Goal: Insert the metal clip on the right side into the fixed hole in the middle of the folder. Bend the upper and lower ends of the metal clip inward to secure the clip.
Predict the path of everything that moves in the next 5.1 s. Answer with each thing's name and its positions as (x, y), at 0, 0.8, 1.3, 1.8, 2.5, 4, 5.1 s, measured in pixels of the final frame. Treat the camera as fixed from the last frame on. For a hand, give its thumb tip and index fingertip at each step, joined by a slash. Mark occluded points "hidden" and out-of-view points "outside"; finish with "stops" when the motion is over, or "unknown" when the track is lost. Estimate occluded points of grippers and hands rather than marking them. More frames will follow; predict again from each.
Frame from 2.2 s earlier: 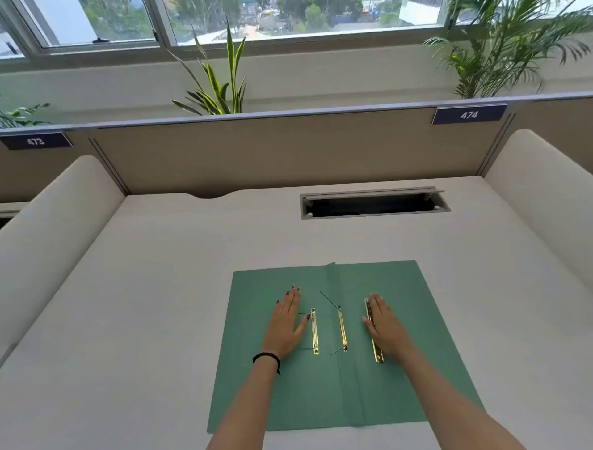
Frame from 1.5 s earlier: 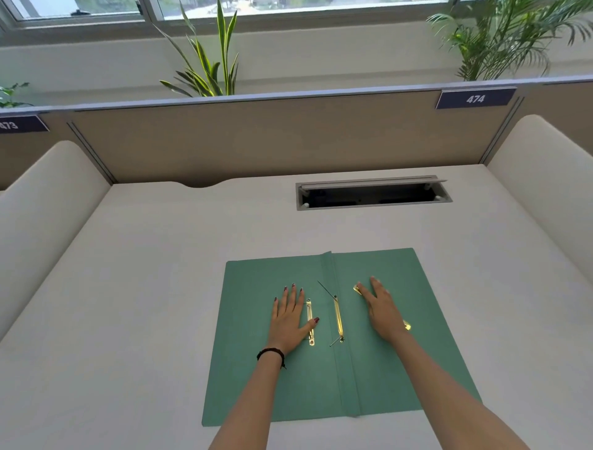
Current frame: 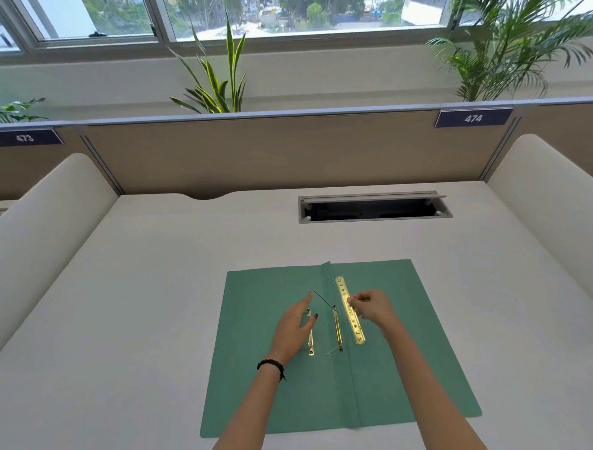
gold metal clip bar: (350, 310) (326, 309) (325, 314) (329, 317) (329, 316) (330, 326) (338, 330)
left hand: (316, 314)/(311, 291) (319, 305)/(322, 292) (315, 310)/(317, 298) (331, 357)/(335, 346) (334, 340)/(334, 341) (318, 325)/(321, 327) (344, 327)/(329, 324)
right hand: (349, 301)/(348, 304) (324, 297)/(324, 302) (322, 302)/(325, 308) (327, 307)/(330, 312) (327, 305)/(327, 309) (330, 315)/(330, 318) (337, 312)/(333, 310)

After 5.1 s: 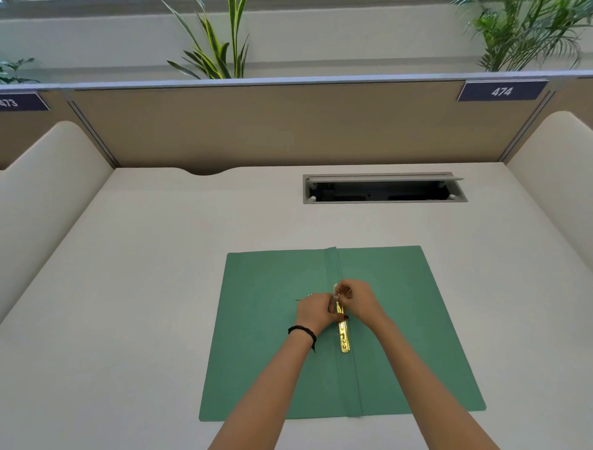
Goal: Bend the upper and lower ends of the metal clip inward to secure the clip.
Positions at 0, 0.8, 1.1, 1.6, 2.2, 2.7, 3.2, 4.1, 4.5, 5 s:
left hand: (348, 315)/(332, 311) (350, 314)/(330, 310) (350, 314)/(330, 309) (349, 316)/(328, 310) (348, 317)/(331, 312) (344, 323)/(332, 314) (347, 323)/(334, 314) (348, 324)/(332, 314) (348, 324)/(331, 314) (348, 336)/(333, 316)
right hand: (341, 299)/(337, 297) (337, 290)/(337, 289) (342, 288)/(344, 287) (340, 285)/(343, 285) (344, 284)/(344, 292) (346, 324)/(342, 325) (348, 344)/(345, 342) (355, 366)/(351, 358) (350, 369)/(348, 361) (350, 357)/(346, 351)

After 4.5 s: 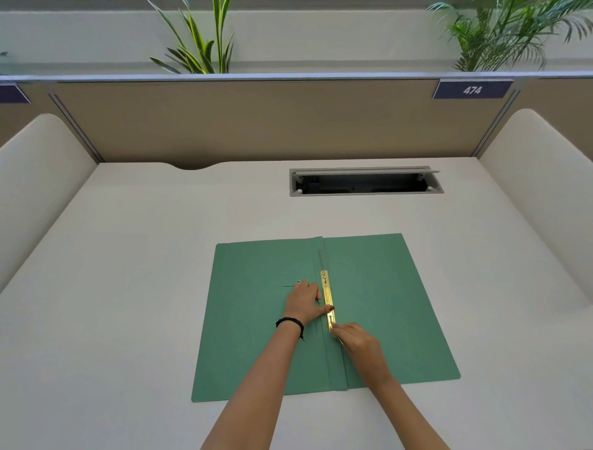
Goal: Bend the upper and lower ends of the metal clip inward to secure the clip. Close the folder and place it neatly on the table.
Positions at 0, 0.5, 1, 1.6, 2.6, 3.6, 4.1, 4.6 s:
green paper folder: (325, 312) (325, 312) (325, 312) (325, 312) (325, 312) (336, 303) (365, 300) (349, 304)
left hand: (334, 307)/(318, 298) (335, 317)/(320, 299) (336, 319)/(320, 300) (336, 315)/(320, 300) (205, 320)/(200, 314) (289, 248)/(301, 241) (328, 279)/(331, 272) (291, 305)/(284, 299)
right hand: (337, 348)/(334, 339) (336, 336)/(332, 331) (345, 323)/(343, 325) (330, 349)/(335, 343) (335, 311)/(327, 301) (363, 260)/(352, 264) (421, 262)/(408, 268) (408, 297)/(402, 296)

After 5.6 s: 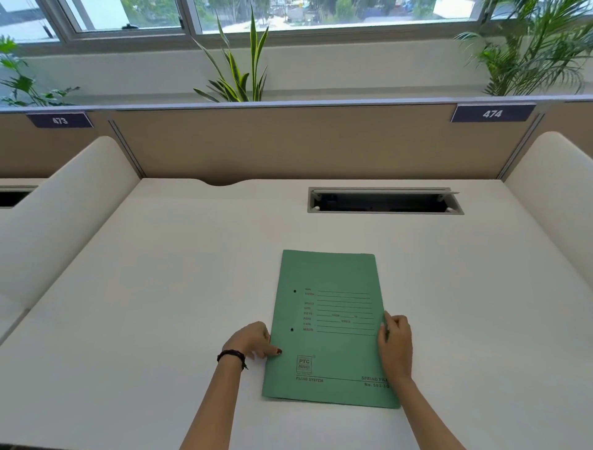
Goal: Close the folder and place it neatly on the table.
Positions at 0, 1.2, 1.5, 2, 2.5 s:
green paper folder: (330, 324) (288, 264) (274, 255) (267, 230) (271, 217)
left hand: (278, 352)/(269, 350) (241, 299)/(239, 279) (224, 279)/(227, 268) (219, 261)/(219, 259) (232, 244)/(227, 242)
right hand: (385, 327)/(382, 313) (340, 286)/(332, 287) (321, 274)/(315, 275) (310, 261)/(301, 255) (301, 256)/(298, 248)

